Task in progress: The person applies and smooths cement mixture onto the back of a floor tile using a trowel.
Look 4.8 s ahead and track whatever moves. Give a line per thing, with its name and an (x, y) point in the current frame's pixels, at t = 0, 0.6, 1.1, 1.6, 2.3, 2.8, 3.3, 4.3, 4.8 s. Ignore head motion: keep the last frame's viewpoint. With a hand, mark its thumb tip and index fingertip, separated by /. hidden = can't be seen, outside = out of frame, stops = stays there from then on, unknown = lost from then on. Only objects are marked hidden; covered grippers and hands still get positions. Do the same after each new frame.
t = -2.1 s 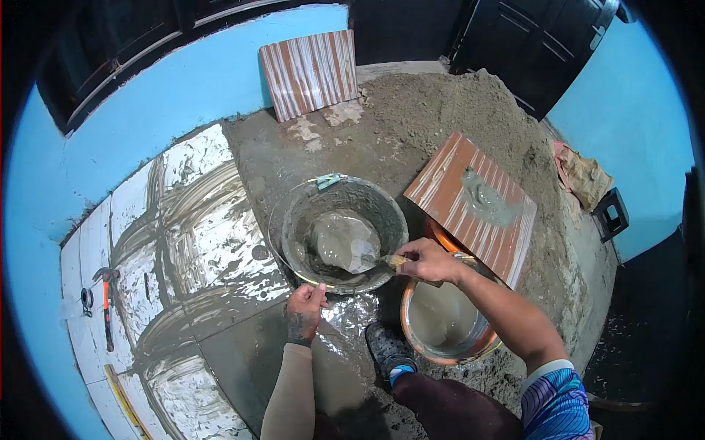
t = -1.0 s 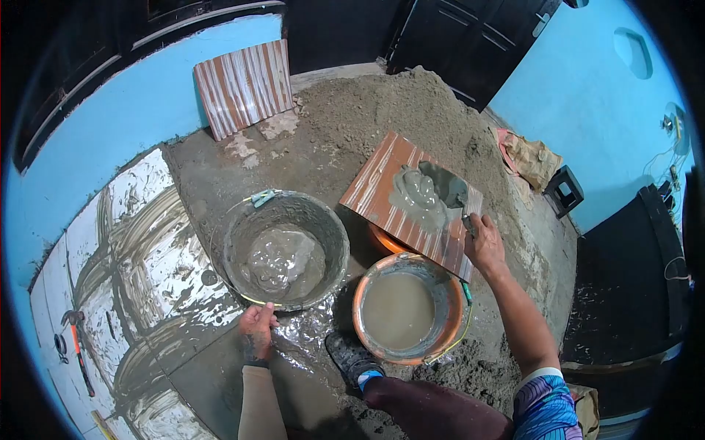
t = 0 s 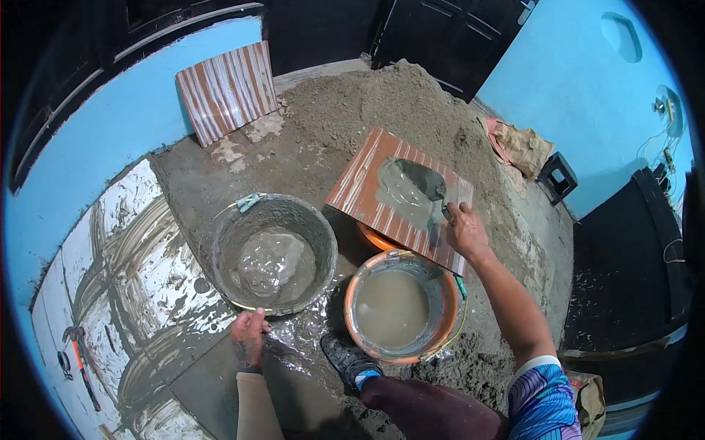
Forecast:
steel trowel with wooden handle: (437, 194) (444, 186) (460, 179) (453, 200) (442, 192) (425, 187) (414, 206) (422, 210) (402, 206)
left hand: (258, 308)/(260, 320) (258, 308)/(261, 321) (256, 314)/(251, 325) (356, 266)/(345, 227) (358, 252)/(350, 211) unknown
right hand: (456, 224)/(452, 210) (459, 220)/(457, 205) (468, 214)/(470, 197) (470, 212)/(467, 214) (464, 203)/(459, 207) (443, 197)/(439, 199) (436, 222)/(434, 217) (444, 228)/(441, 220) (426, 232)/(425, 222)

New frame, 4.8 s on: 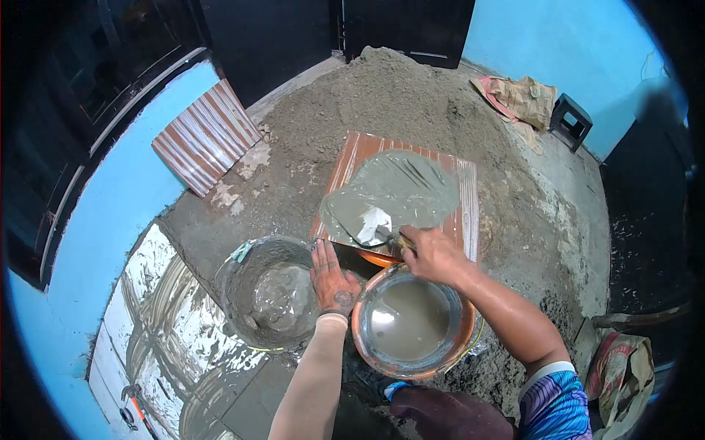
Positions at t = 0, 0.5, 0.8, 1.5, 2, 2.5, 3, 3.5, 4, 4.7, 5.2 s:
steel trowel with wooden handle: (378, 228) (382, 229) (385, 193) (395, 157) (444, 182) (465, 190) (403, 172) (375, 178) (454, 199) (425, 229) (464, 239)
right hand: (410, 251)/(409, 237) (419, 256)/(414, 237) (422, 215)/(414, 198) (412, 171)/(413, 160) (463, 193)/(464, 188) (491, 197)/(487, 200) (415, 177)/(418, 179) (392, 194)/(396, 188) (471, 216)/(474, 211) (457, 245)/(454, 238) (493, 262)/(489, 246)

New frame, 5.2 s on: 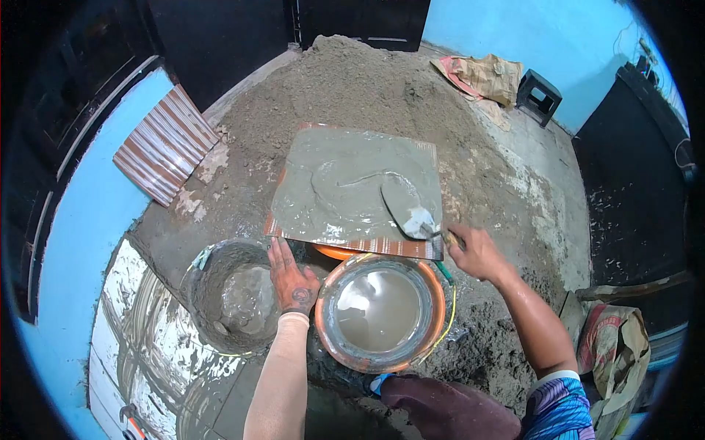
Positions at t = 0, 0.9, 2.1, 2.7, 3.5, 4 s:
steel trowel with wooden handle: (421, 224) (430, 240) (468, 246) (413, 185) (432, 158) (439, 164)
right hand: (455, 247)/(450, 230) (468, 267)/(465, 249) (502, 259)/(500, 247) (447, 189)/(444, 178) (457, 160)/(457, 158) (466, 170)/(465, 164)

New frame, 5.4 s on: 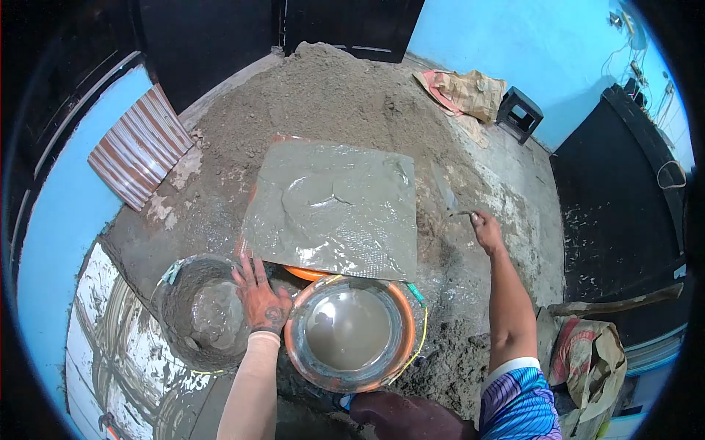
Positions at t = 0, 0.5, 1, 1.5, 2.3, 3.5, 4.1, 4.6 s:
steel trowel with wooden handle: (452, 205) (400, 159) (352, 142) (391, 128) (335, 175) (276, 227) (221, 214) (267, 211)
right hand: (474, 218)/(475, 213) (424, 154)/(424, 153) (373, 141)/(374, 138) (408, 130)/(413, 131) (362, 187)/(370, 184) (308, 226)/(312, 217) (228, 196)/(232, 192) (298, 213)/(297, 200)

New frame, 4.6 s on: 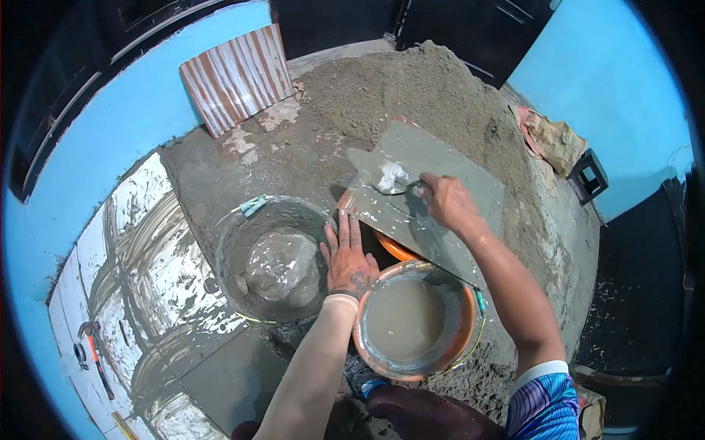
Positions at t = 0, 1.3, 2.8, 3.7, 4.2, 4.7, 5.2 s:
steel trowel with wooden handle: (393, 179) (424, 229) (433, 224) (446, 243) (475, 242) (466, 276) (449, 324)
right hand: (424, 192)/(424, 180) (452, 254)/(455, 241) (464, 245)/(464, 232) (477, 267)/(478, 253) (496, 272)/(502, 258) (463, 315)/(476, 300) (451, 364)/(463, 354)

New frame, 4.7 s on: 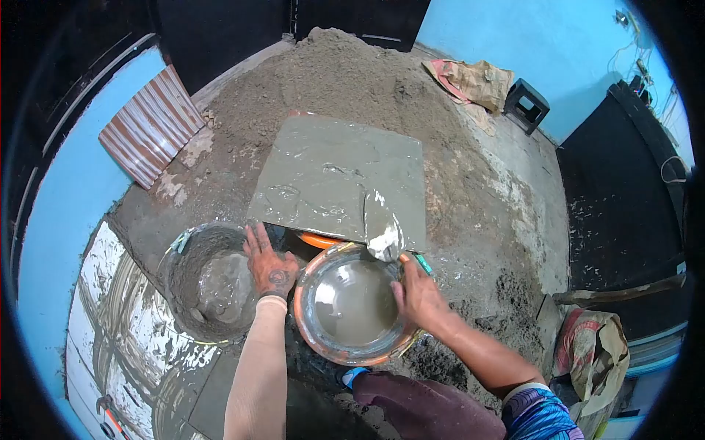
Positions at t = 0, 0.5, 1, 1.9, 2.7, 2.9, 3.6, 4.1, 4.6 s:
steel trowel with wooden handle: (388, 244) (376, 299) (431, 239) (434, 221) (448, 226) (418, 226) (401, 281) (288, 225) hidden
right hand: (398, 285)/(408, 266) (395, 340)/(406, 325) (461, 259)/(450, 256) (456, 216)/(451, 229) (464, 222)/(468, 233) (445, 230)/(451, 235) (423, 285)/(435, 280) (306, 233)/(312, 222) (186, 279)/(188, 271)

